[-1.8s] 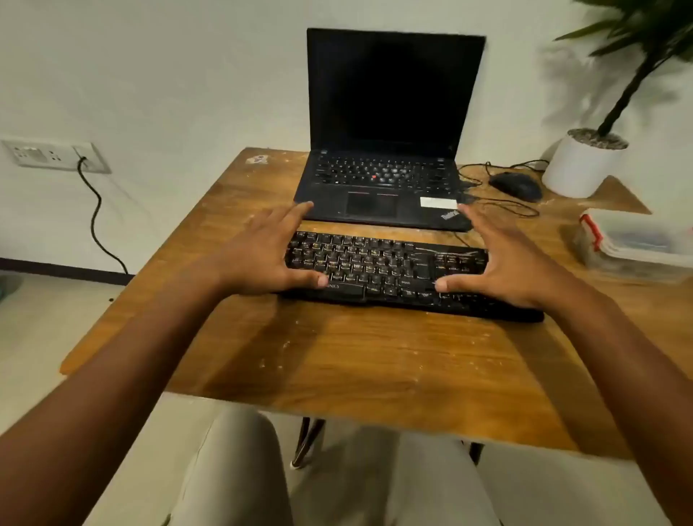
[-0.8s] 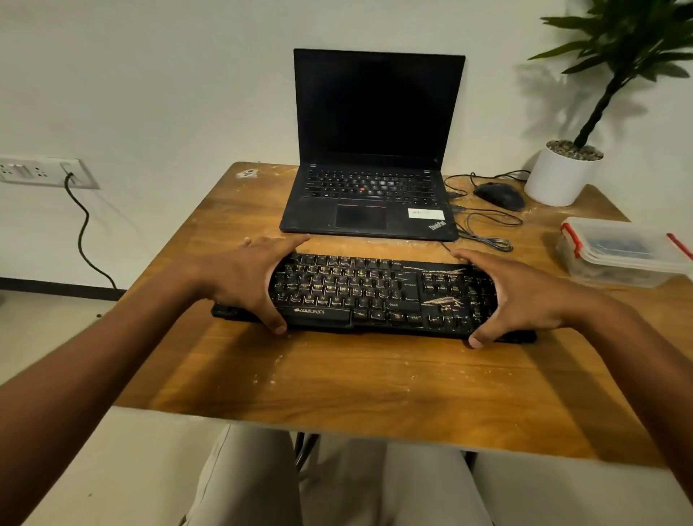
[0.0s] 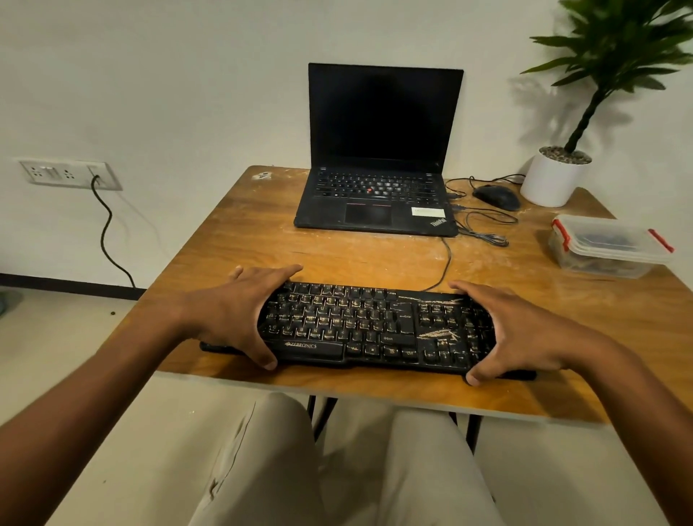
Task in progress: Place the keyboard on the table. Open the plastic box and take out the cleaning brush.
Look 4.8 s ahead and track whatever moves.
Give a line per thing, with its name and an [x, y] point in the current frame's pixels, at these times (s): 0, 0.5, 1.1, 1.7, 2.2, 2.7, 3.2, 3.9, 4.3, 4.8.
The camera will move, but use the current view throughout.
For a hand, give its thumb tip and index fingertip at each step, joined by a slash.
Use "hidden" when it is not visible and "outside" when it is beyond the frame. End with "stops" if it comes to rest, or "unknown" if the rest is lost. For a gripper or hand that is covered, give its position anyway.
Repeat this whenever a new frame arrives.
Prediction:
black external keyboard: [369, 328] [336, 321] stops
clear plastic box with red latches: [609, 252] [609, 252] [609, 252] [609, 252] [633, 265] [643, 273] [642, 273] [649, 274] [648, 276] [657, 273]
clear plastic lid: [612, 236] [612, 236] [612, 236] [612, 237] [635, 251] [644, 260] [641, 259] [646, 260] [643, 262] [649, 258]
black cleaning brush: hidden hidden [625, 234] [607, 240] [630, 253] [641, 262] [640, 262] [642, 262] [639, 263] [647, 261]
left hand: [278, 366]/[304, 259] [339, 323]/[336, 245] [527, 269]/[511, 223] [567, 223]/[556, 227] [589, 237]/[571, 233] [601, 246]/[582, 251] [586, 250]/[576, 256] [642, 288]/[613, 243] [641, 286]/[612, 241] [652, 285]/[619, 234]
right hand: [469, 385]/[448, 277] [470, 336]/[476, 260] [566, 279]/[596, 231] [653, 230]/[652, 228] [684, 242]/[677, 239] [692, 250]/[682, 258] [687, 252]/[683, 262] [688, 254]/[689, 262] [681, 278]/[683, 279] outside

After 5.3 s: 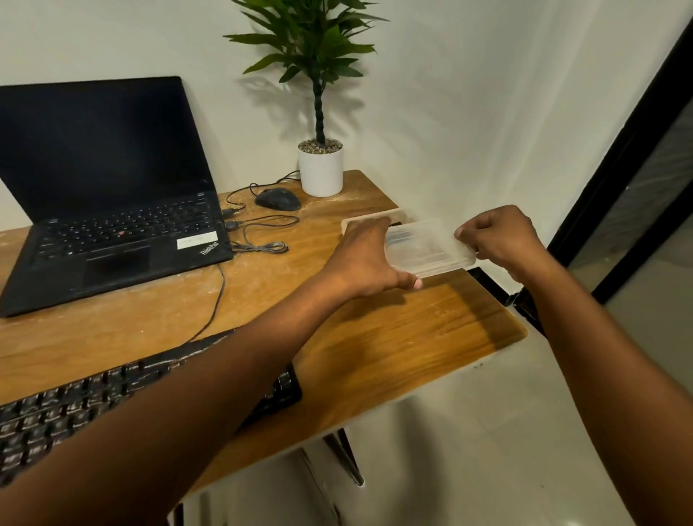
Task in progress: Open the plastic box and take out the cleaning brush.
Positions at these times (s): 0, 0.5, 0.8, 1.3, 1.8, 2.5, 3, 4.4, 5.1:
clear plastic lid: [420, 248] [451, 311] [445, 320] [439, 322] stops
black cleaning brush: [385, 234] [383, 237] [383, 237] [383, 237] [382, 237] [374, 216] [284, 264] [104, 290] [91, 297]
left hand: [422, 286]/[393, 223] [458, 353]/[419, 274] [455, 365]/[414, 292] [425, 311]/[384, 246] [378, 273]/[345, 219] [358, 264]/[321, 215] [267, 280]/[240, 220] [124, 331]/[77, 302] [112, 332]/[64, 305]
right hand: [458, 230]/[458, 235] [489, 290]/[487, 295] [482, 297]/[480, 299] [422, 238]/[427, 225] [387, 242]/[375, 221] [374, 230]/[366, 198] [287, 282]/[276, 241] [107, 290]/[106, 280] [81, 313]/[98, 283]

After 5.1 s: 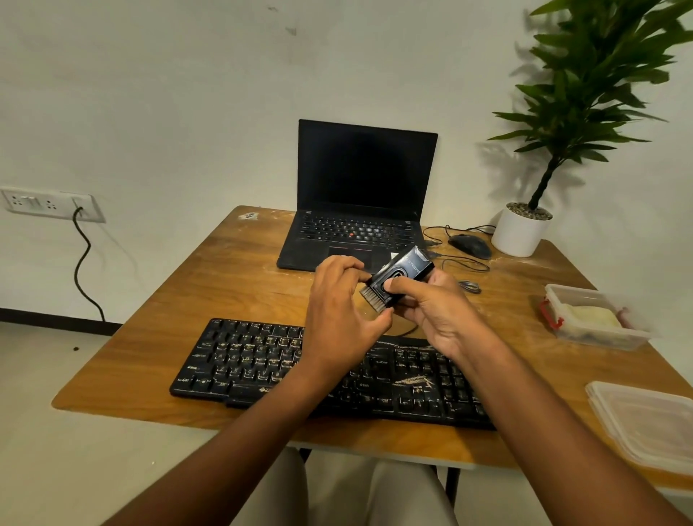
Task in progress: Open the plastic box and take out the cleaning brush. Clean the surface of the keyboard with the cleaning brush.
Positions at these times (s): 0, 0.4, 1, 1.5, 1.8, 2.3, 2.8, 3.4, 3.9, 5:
black cleaning brush: [397, 279] [385, 282] [298, 282] [221, 282] [226, 293] [218, 294] [222, 294] [232, 297] [228, 293] [226, 295]
left hand: [391, 308]/[370, 277] [379, 312]/[359, 281] [255, 354]/[230, 286] [223, 402]/[202, 291] [219, 405]/[194, 288] [222, 404]/[195, 287] [221, 404]/[198, 290] stops
right hand: [384, 287]/[394, 271] [370, 294]/[381, 273] [288, 297]/[306, 250] [219, 300]/[220, 253] [226, 313]/[217, 265] [218, 313]/[207, 264] [221, 315]/[213, 266] [231, 318]/[222, 268] [226, 315]/[221, 265] [226, 315]/[216, 267]

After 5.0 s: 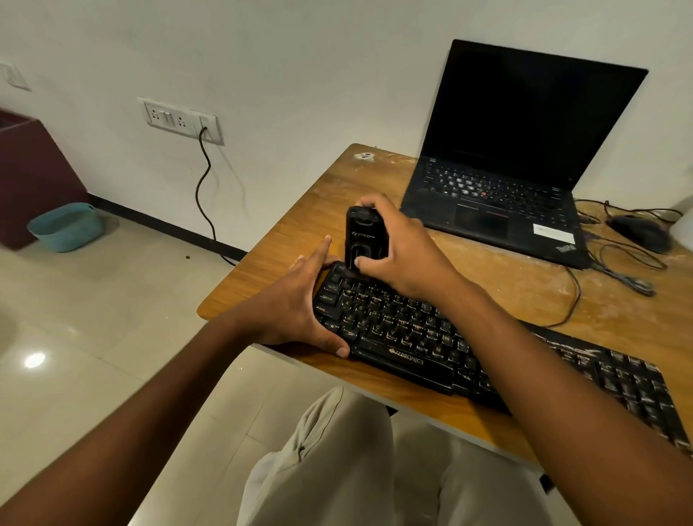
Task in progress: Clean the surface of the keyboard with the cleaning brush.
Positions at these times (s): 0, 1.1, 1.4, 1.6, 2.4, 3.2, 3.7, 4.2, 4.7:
black cleaning brush: [366, 241] [382, 230] [351, 246] [376, 258] [377, 249] [367, 255] [362, 252] [359, 250] [361, 245]
right hand: [358, 263]/[357, 208] [369, 252]/[377, 193] [339, 265]/[341, 212] [369, 280]/[362, 223] [368, 271]/[360, 214] [358, 276]/[355, 222] [352, 272]/[353, 218] [349, 271]/[350, 217] [348, 268]/[350, 212]

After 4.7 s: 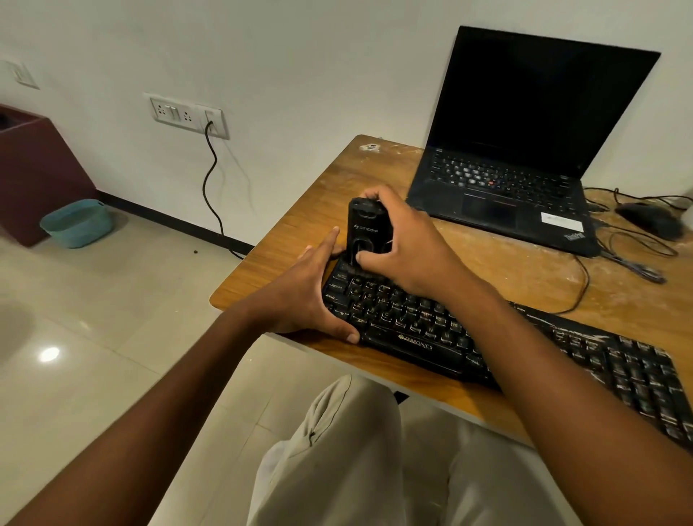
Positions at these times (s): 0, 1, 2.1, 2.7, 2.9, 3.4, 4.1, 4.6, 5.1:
black cleaning brush: [369, 234] [375, 258] [403, 263] [431, 268] [396, 249] [416, 259] [395, 238] [379, 243] [394, 265]
left hand: [361, 342]/[342, 225] [334, 339]/[337, 231] stops
right hand: [357, 257]/[359, 202] [365, 279]/[359, 225] [390, 287]/[388, 233] [416, 293]/[415, 235] [385, 273]/[387, 216] [402, 283]/[407, 229] [380, 261]/[388, 204] [366, 266]/[373, 209] [384, 289]/[379, 233]

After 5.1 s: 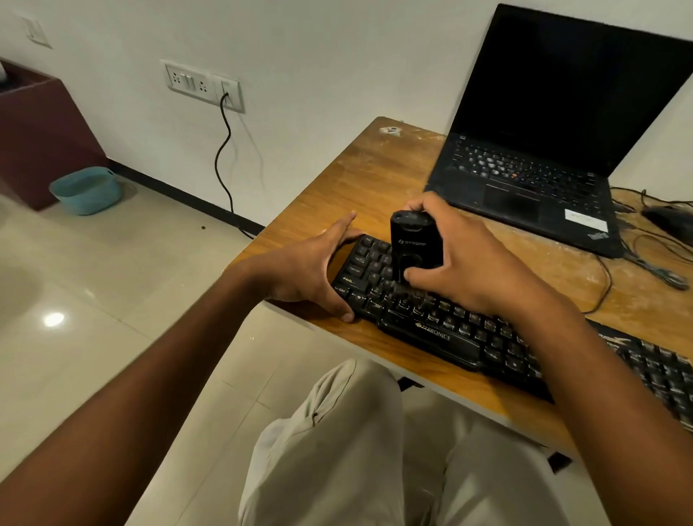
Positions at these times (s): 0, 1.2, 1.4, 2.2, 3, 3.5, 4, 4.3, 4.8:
black cleaning brush: [416, 251] [443, 255] [404, 247] [448, 267] [404, 234] [404, 255] [433, 274] [404, 258] [413, 254]
right hand: [403, 274]/[403, 217] [427, 277]/[434, 219] [390, 266]/[398, 211] [434, 291]/[435, 234] [387, 259]/[401, 197] [391, 278]/[389, 222] [419, 300]/[412, 242] [386, 281]/[394, 225] [396, 277]/[408, 221]

